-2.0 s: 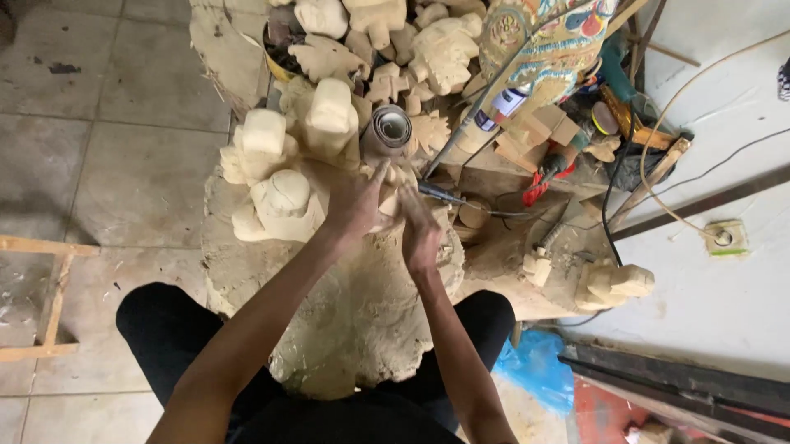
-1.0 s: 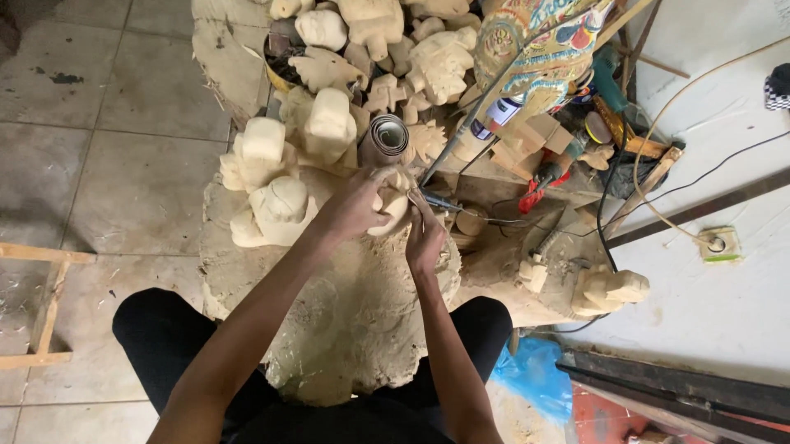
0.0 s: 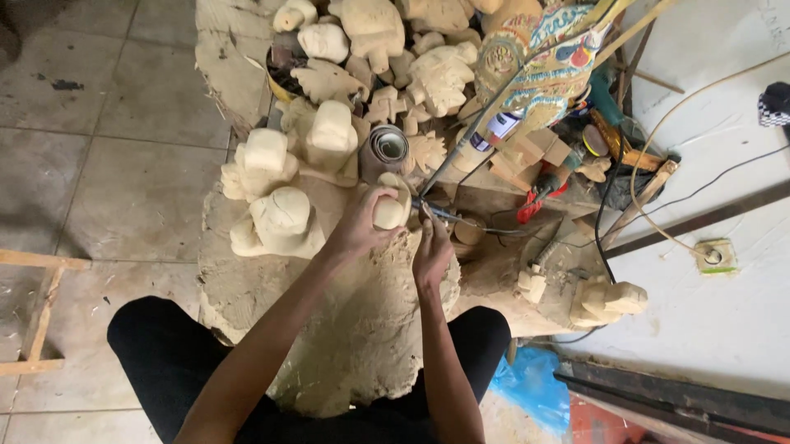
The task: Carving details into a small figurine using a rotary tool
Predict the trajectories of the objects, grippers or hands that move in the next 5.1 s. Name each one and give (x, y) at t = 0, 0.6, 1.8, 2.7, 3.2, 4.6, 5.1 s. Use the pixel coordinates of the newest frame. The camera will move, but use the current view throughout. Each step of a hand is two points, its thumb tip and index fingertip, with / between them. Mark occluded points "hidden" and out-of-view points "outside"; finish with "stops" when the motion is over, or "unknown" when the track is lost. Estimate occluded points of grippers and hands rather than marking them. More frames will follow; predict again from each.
wooden figurine with carved face: (389, 206) (396, 202) (406, 193) (392, 189) stops
rounded wooden figurine with blank head: (279, 224) (279, 224) (279, 224) (279, 224) (279, 224) (364, 225) (370, 238)
small piece of sandpaper: (426, 211) (417, 198) (443, 227) (420, 205) (376, 254) hidden hidden
left hand: (401, 230)/(394, 192) (412, 227)/(409, 188) (420, 202)/(396, 176) (411, 203)/(386, 170) (341, 270)/(339, 252) (373, 243)/(348, 201) (384, 235)/(359, 197)
right hand: (430, 216)/(424, 204) (415, 210)/(408, 198) (446, 230)/(436, 232) (419, 206)/(408, 212) (368, 259)/(366, 240) (362, 263)/(395, 217) (420, 238)/(411, 226)

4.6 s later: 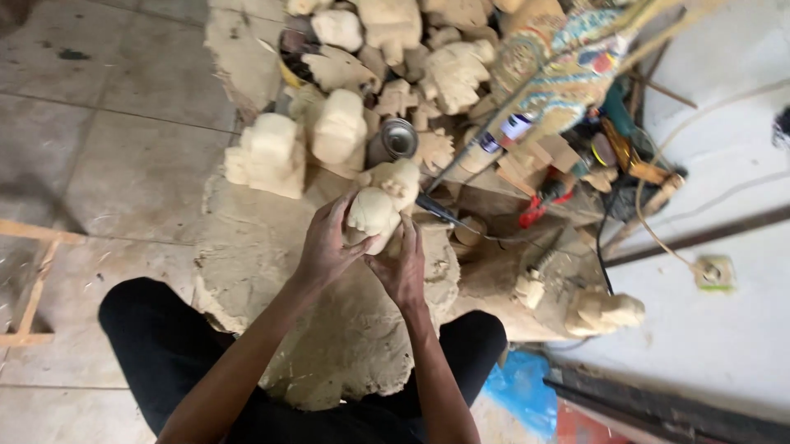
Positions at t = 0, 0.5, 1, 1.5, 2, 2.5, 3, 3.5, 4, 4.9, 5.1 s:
rounded wooden figurine with blank head: (370, 220) (372, 233) (366, 231) (374, 245) (361, 246) (368, 241) (371, 247) (371, 240) (373, 241) (378, 246) (375, 248)
small piece of sandpaper: hidden hidden (410, 252) (407, 228) (389, 237) (393, 233) (397, 228) hidden hidden (410, 229) (409, 232)
left hand: (378, 239)/(356, 194) (390, 231)/(368, 190) (374, 238)/(367, 192) (390, 259)/(383, 220) (374, 240)/(358, 221) (380, 235)/(375, 214) (384, 233)/(378, 215) (382, 227)/(382, 201) (388, 207)/(384, 201) (387, 212)/(383, 206) (386, 214)/(380, 206)
right hand: (364, 258)/(402, 214) (426, 238)/(417, 224) (396, 260)/(399, 256) (412, 238)/(405, 232) (395, 249)/(384, 240) (393, 251)/(385, 239) (402, 247)/(392, 233) (394, 242)/(387, 225) (394, 253)/(380, 257) (414, 243)/(408, 227) (412, 250)/(410, 227)

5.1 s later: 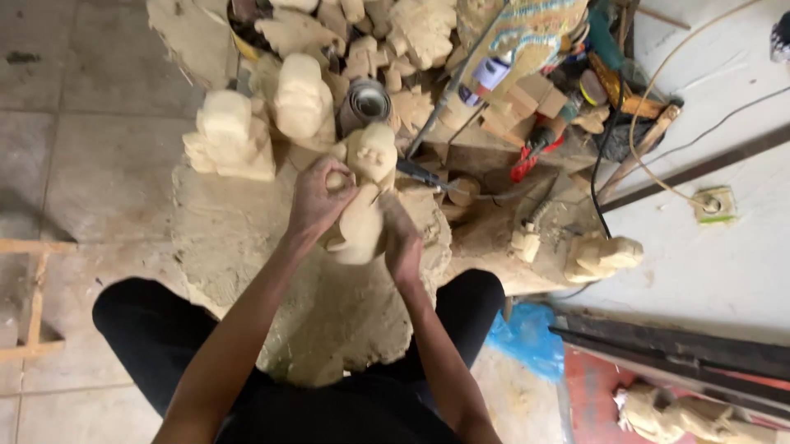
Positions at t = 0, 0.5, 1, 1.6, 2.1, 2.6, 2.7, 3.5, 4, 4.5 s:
rounded wooden figurine with blank head: (354, 218) (371, 213) (357, 213) (356, 207) (353, 210) stops
small piece of sandpaper: (380, 197) (418, 187) hidden hidden (401, 217) stops
black corded rotary tool: (420, 173) (420, 173) (420, 173) (420, 173) (417, 166) (426, 167) (439, 175) (433, 182) (417, 186) (421, 214)
left hand: (354, 181)/(348, 174) (367, 191)/(363, 182) (354, 194)/(350, 189) (346, 189)/(337, 190) (341, 198)/(337, 196) (347, 202)/(341, 199) (347, 201)/(341, 196) (342, 189)/(336, 182) (342, 190)/(337, 181) (351, 218)/(352, 197)
right hand: (387, 215)/(381, 191) (424, 197)/(414, 183) (399, 211)/(391, 194) (408, 207)/(401, 195) (416, 173)/(419, 157) (436, 183)/(435, 164) (450, 191)/(450, 175) (435, 206)/(441, 180) (426, 213)/(424, 180) (405, 227)/(415, 207)

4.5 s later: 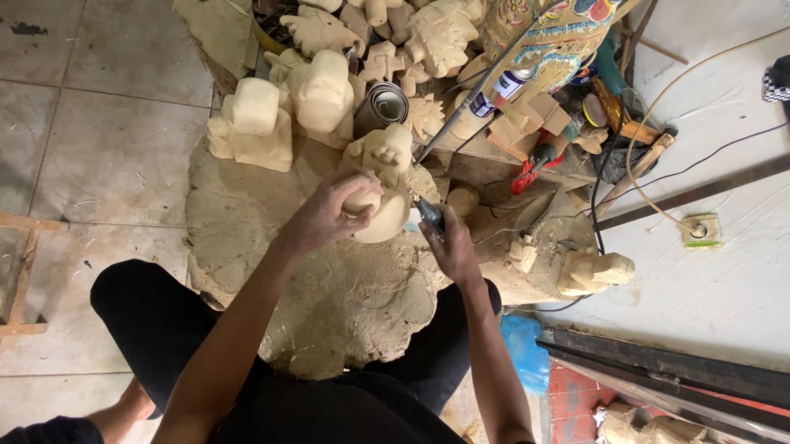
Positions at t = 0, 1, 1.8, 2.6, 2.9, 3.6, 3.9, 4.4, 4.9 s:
rounded wooden figurine with blank head: (374, 210) (358, 210) (358, 211) (356, 211) (357, 212) (366, 216) stops
black corded rotary tool: (433, 218) (410, 211) (404, 222) (397, 229) (398, 228) (409, 216) (400, 220) stops
left hand: (372, 215)/(375, 194) (366, 173)/(369, 176) (368, 180)/(370, 176) (366, 179)/(364, 177) (366, 181)/(367, 179) (373, 176)/(367, 168) (370, 171)/(361, 164) (374, 174)/(368, 164) (379, 170)/(374, 162)
right hand: (417, 229)/(428, 211) (399, 212)/(396, 194) (399, 223)/(397, 215) (388, 227)/(384, 218) (390, 224)/(387, 215) (402, 215)/(401, 208) (393, 219)/(389, 214) (399, 220)/(395, 215) (397, 215)/(392, 207)

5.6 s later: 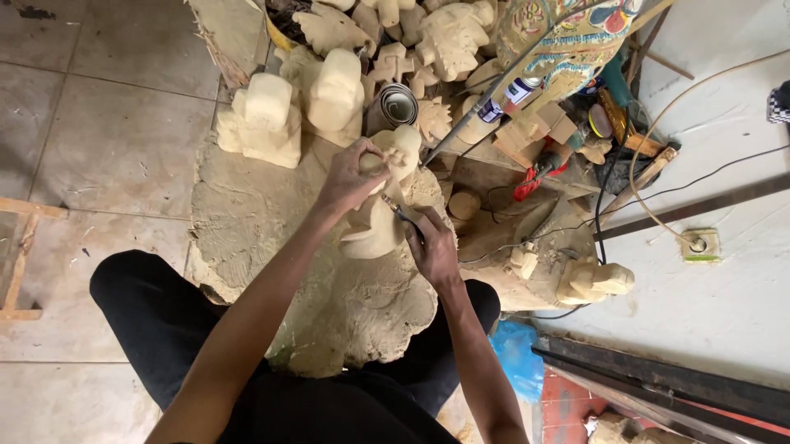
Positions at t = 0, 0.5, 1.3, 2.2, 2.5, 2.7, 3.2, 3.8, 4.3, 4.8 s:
black corded rotary tool: (410, 222) (408, 224) (412, 226) (411, 218) (416, 210) (414, 213) (415, 212) (418, 220) (425, 215) (417, 211)
left hand: (395, 173)/(387, 163) (392, 167)/(385, 158) (377, 171)/(370, 159) (376, 174)/(371, 164) (383, 176)/(379, 165) (384, 176)/(376, 165) (384, 176)/(377, 165) (392, 201)/(379, 154) (400, 217)/(390, 168) (383, 208)/(381, 167)
right hand: (404, 222)/(398, 214) (405, 227)/(400, 219) (408, 225)/(407, 215) (403, 215)/(400, 205) (408, 202)/(405, 192) (404, 207)/(402, 195) (408, 210)/(406, 198) (407, 216)/(407, 206) (419, 210)/(418, 202) (410, 204)/(407, 195)

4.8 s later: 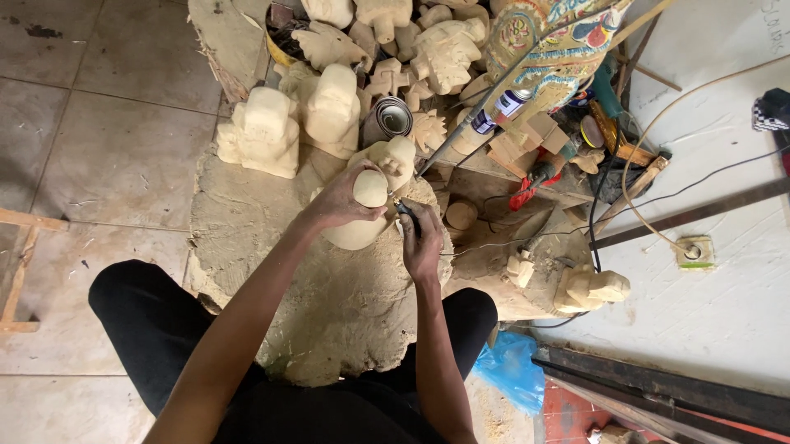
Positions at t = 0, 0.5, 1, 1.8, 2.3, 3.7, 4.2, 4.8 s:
left hand: (379, 216)/(377, 176) (378, 215)/(376, 176) (379, 212)/(376, 176) (385, 214)/(378, 175) (377, 171)/(380, 167) stops

